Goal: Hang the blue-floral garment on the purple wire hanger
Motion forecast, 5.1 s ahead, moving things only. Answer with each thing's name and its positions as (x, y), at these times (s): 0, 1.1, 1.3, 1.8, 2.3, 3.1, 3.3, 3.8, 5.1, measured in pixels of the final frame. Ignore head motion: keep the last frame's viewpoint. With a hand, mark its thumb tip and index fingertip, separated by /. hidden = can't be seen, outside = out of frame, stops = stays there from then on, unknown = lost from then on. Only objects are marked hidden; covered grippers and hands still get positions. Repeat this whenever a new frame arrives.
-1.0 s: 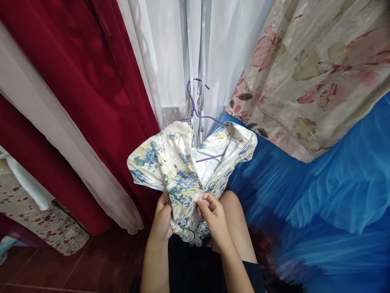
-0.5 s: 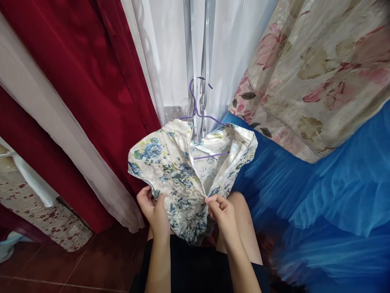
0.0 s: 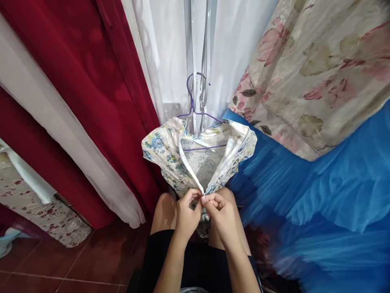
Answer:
blue-floral white garment: (200, 167) (196, 172) (193, 165) (196, 169) (194, 166) (201, 166) (204, 174) (211, 214) (200, 178)
left hand: (203, 199)/(203, 197) (199, 135)/(202, 135) (180, 120)/(182, 125) (193, 130)/(193, 136) (171, 119)/(172, 120) (152, 149)/(153, 154) (166, 160)/(166, 163) (227, 181)/(227, 184) unknown
right hand: (203, 199)/(205, 205) (206, 142)/(209, 148) (203, 150)/(208, 157) (199, 130)/(199, 144) (195, 152)/(199, 158) (199, 166)/(201, 171) (226, 174)/(227, 182) (219, 203)/(204, 191) (226, 129)/(222, 129)

